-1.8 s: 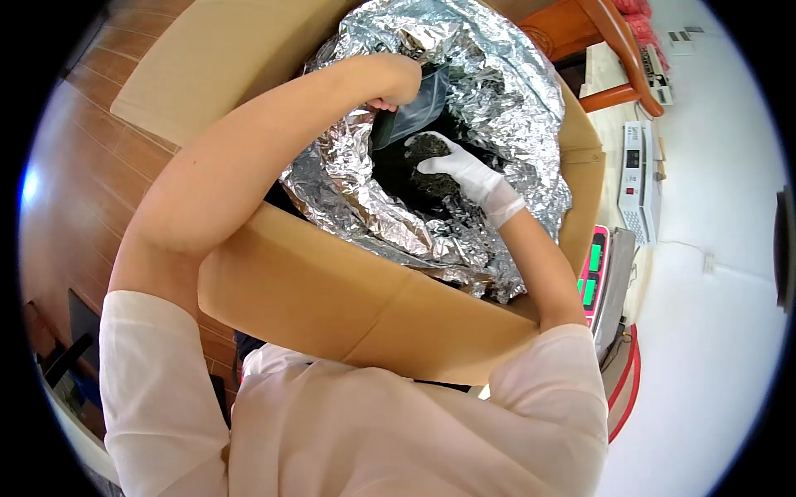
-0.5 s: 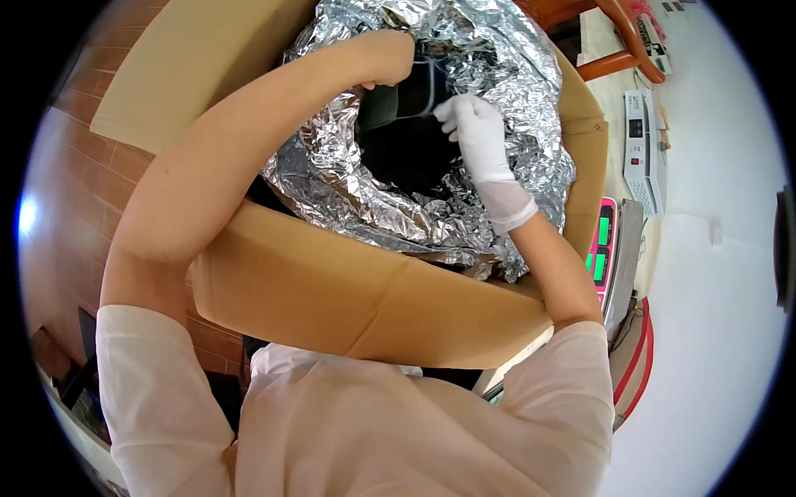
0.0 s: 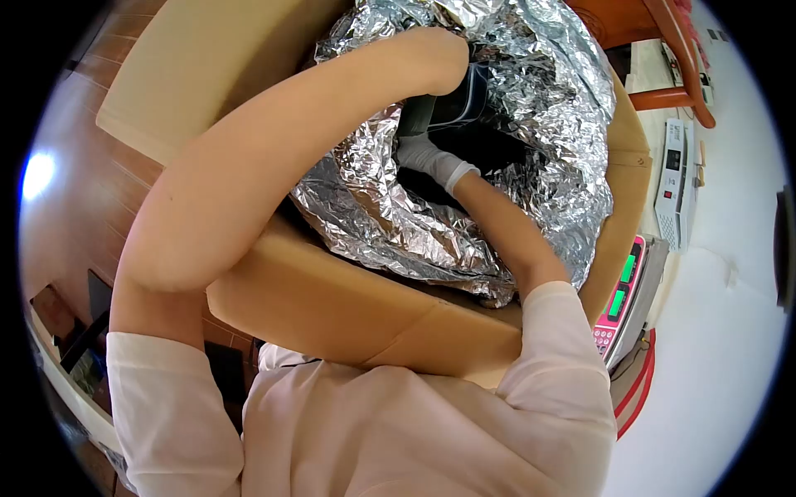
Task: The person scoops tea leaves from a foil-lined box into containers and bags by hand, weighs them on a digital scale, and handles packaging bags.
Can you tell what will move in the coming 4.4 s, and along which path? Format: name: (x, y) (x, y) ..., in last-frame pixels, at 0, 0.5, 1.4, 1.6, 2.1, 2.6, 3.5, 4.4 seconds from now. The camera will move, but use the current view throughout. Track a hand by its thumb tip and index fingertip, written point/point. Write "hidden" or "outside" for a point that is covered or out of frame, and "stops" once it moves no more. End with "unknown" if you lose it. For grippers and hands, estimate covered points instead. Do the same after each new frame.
green stand-up tea pouch: (442, 107) (439, 108) (440, 123) (429, 127) (448, 98) (445, 103) (448, 101) (439, 133)
left hand: (438, 74)/(436, 76) (438, 73)/(435, 71) (440, 100)/(432, 109) (440, 91)/(432, 99) (448, 60)/(444, 61) (448, 65)/(443, 62) (451, 59)/(445, 59) (462, 98)/(443, 105)
right hand: (372, 163)/(374, 128) (384, 184)/(377, 160) (538, 128)/(518, 109) (510, 103)/(502, 84) (511, 127)/(494, 137) (406, 194)/(424, 152) (399, 196)/(397, 170) (530, 104)/(519, 93)

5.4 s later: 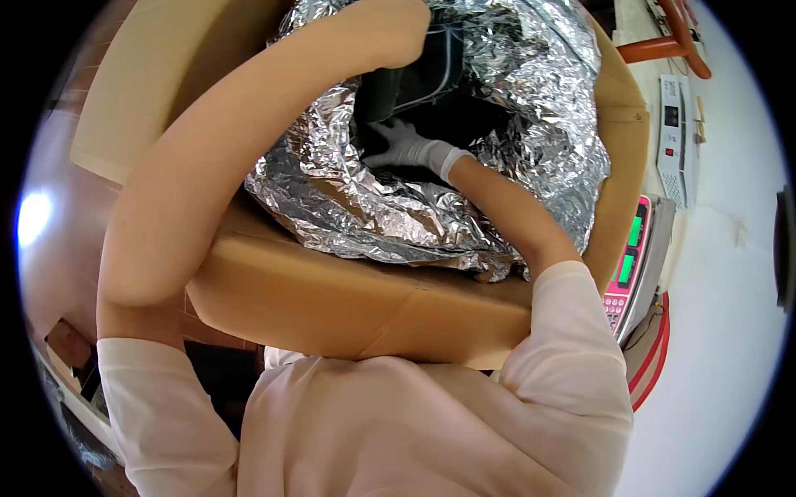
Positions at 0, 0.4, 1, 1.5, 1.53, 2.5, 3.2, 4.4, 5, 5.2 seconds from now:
green stand-up tea pouch: (410, 82) (412, 87) (409, 81) (413, 98) (416, 100) (414, 80) (421, 64) (411, 71) (420, 101) (406, 105)
left hand: (398, 39)/(390, 39) (399, 38)/(402, 32) (397, 41)/(402, 43) (416, 62)/(408, 70) (417, 65)/(409, 73) (396, 40)/(393, 40) (409, 17)/(403, 20) (394, 29)/(392, 32) (436, 59)/(421, 68) (434, 55)/(421, 65)
right hand: (363, 163)/(373, 116) (360, 162)/(367, 162) (398, 145)/(381, 130) (528, 123)/(502, 94) (529, 117)/(502, 91) (499, 91)/(473, 101) (424, 90)/(443, 74) (416, 143)/(405, 123) (508, 95)/(493, 74) (488, 49)/(485, 48)

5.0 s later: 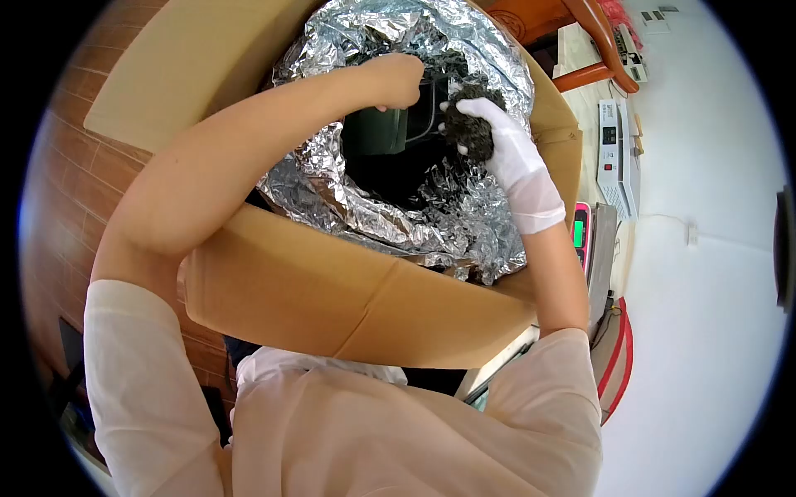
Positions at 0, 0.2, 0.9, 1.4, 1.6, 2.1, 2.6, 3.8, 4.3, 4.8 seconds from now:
green stand-up tea pouch: (392, 125) (380, 127) (413, 111) (420, 99) (413, 98) (399, 103) (390, 123) (448, 112) (432, 97) (479, 120)
left hand: (407, 92)/(394, 99) (405, 89)/(395, 96) (403, 76)/(391, 83) (418, 68)/(420, 60) (417, 58)/(427, 51) (396, 70)/(399, 71) (393, 88)/(385, 93) (431, 70)/(437, 59) (426, 57)/(442, 49) (466, 24)/(464, 23)
right hand: (463, 115)/(451, 102) (449, 83)/(445, 83) (486, 117)/(466, 114) (367, 202)/(374, 170) (380, 225)/(357, 188) (376, 177)/(369, 166) (454, 123)/(438, 107) (500, 100)/(479, 122) (511, 107)/(504, 89) (511, 126)/(509, 130)

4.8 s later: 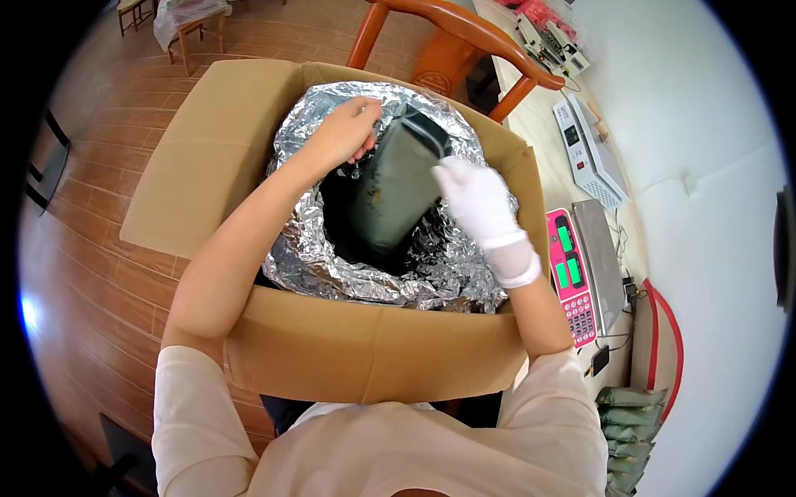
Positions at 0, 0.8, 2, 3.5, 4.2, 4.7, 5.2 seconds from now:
green stand-up tea pouch: (398, 184) (653, 208) (644, 251) stops
left hand: (378, 110)/(382, 107) (380, 139)/(386, 139) (378, 140)/(384, 140) (372, 117)/(372, 119) (369, 117)/(366, 123) (367, 124)/(368, 127) (377, 132)/(370, 138)
right hand: (439, 175)/(441, 178) (710, 213)/(707, 209) (698, 240)/(702, 243) (347, 262)/(336, 240) (350, 196)/(352, 223) (373, 216)/(381, 233) (479, 161)/(482, 178)

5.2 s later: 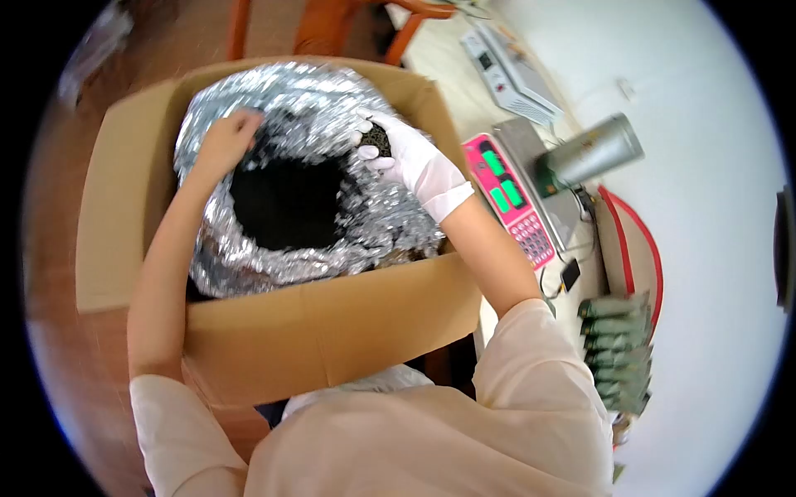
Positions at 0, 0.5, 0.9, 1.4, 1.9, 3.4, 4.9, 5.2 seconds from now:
left hand: (258, 117)/(257, 125) (245, 126)/(252, 128) (245, 128)/(250, 130) (237, 139)/(242, 139) (239, 132)/(246, 134) unknown
right hand: (363, 110)/(370, 126) (403, 122)/(402, 134) (576, 76)/(578, 81) (643, 109)/(641, 112) (626, 117)/(627, 119) unknown

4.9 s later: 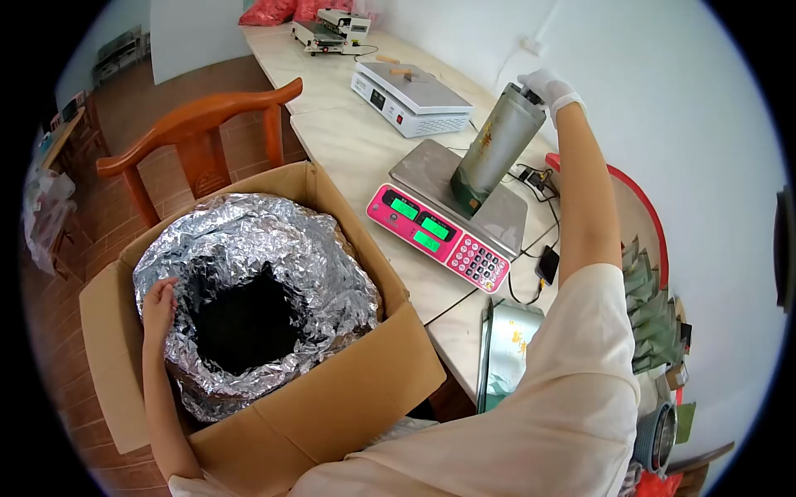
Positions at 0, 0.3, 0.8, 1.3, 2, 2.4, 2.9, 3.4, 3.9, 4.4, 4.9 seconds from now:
green stand-up tea pouch: (498, 149) (498, 149) (498, 149) (498, 149) (498, 149) (485, 168) (446, 148) (233, 286) (228, 293) (250, 328) (252, 326)
left hand: (168, 285)/(174, 281) (167, 283)/(173, 280) (167, 284)/(174, 279) (168, 283)/(175, 278) (169, 277)/(176, 271) (167, 277)/(175, 270) (168, 275)/(173, 269) (172, 289)/(170, 259) (163, 283)/(173, 279) (219, 332)/(210, 304) (215, 315)/(206, 313)
right hand: (519, 77)/(521, 90) (513, 87)/(519, 95) (509, 74)/(513, 89) (522, 79)/(521, 88) (552, 59)/(548, 64) (540, 96)/(561, 103) (505, 79)/(512, 88) (229, 235)/(238, 227) (237, 281)/(248, 273) (229, 311)/(232, 302) (229, 310)/(229, 302)

